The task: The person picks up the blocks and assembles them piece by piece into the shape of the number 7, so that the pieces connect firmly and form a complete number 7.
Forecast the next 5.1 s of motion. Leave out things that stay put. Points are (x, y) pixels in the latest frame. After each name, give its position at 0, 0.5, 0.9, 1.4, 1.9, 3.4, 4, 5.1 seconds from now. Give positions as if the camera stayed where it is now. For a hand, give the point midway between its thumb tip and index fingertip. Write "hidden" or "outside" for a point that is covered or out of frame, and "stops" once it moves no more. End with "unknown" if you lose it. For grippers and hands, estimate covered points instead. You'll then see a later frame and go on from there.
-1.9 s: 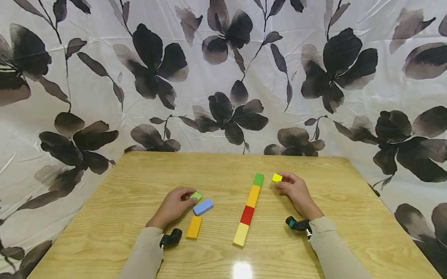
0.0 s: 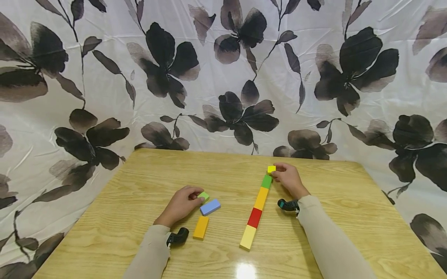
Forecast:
right hand: (266, 167) (263, 167) (261, 168) (262, 168) (262, 168) (266, 168) (269, 175) (265, 193)

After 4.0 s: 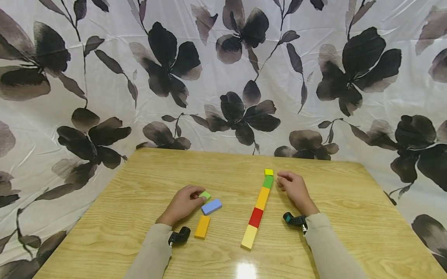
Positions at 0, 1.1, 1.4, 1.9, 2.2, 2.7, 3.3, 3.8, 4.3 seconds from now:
right hand: (271, 175) (266, 193) (263, 197) (258, 201) (256, 202) (254, 203) stops

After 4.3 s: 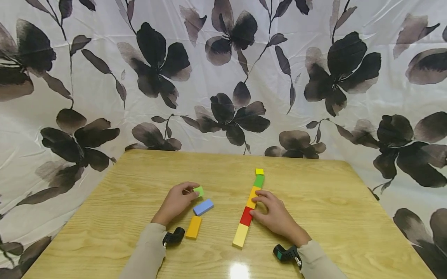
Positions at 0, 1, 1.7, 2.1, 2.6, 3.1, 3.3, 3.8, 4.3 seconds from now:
small light green block: (199, 191) (208, 189) (219, 182) (224, 182) (227, 180) (231, 178) (233, 178) (236, 179) (239, 179)
left hand: (193, 188) (201, 183) (212, 177) (217, 177) (222, 176) (227, 176) (229, 177) (231, 177) (235, 177)

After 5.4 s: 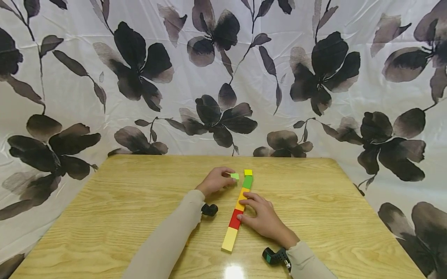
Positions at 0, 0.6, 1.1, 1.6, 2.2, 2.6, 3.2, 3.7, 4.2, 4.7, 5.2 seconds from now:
left hand: (229, 176) (231, 175) (231, 173) (232, 172) (233, 172) (234, 172) (234, 171) (235, 171) (235, 170) (225, 170) (219, 171)

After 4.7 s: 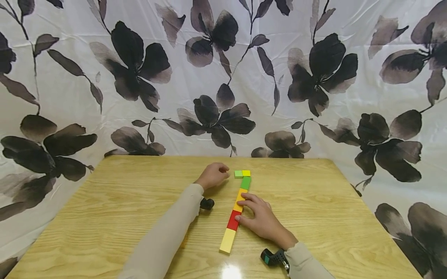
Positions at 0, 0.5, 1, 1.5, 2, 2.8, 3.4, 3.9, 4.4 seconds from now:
left hand: (223, 171) (217, 172) (208, 181) (194, 187) (188, 195) (188, 203) (190, 208) stops

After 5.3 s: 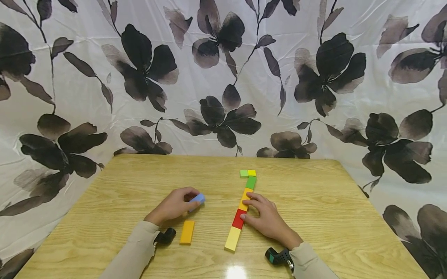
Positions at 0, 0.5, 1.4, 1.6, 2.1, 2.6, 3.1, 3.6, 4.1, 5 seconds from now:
blue rectangular block: (196, 201) (196, 201) (196, 199) (196, 200) (198, 201) (206, 191) (212, 186) (215, 182) (218, 180) (222, 179)
left hand: (196, 197) (196, 197) (196, 196) (196, 197) (197, 197) (204, 189) (210, 183) (213, 180) (216, 178) (219, 176)

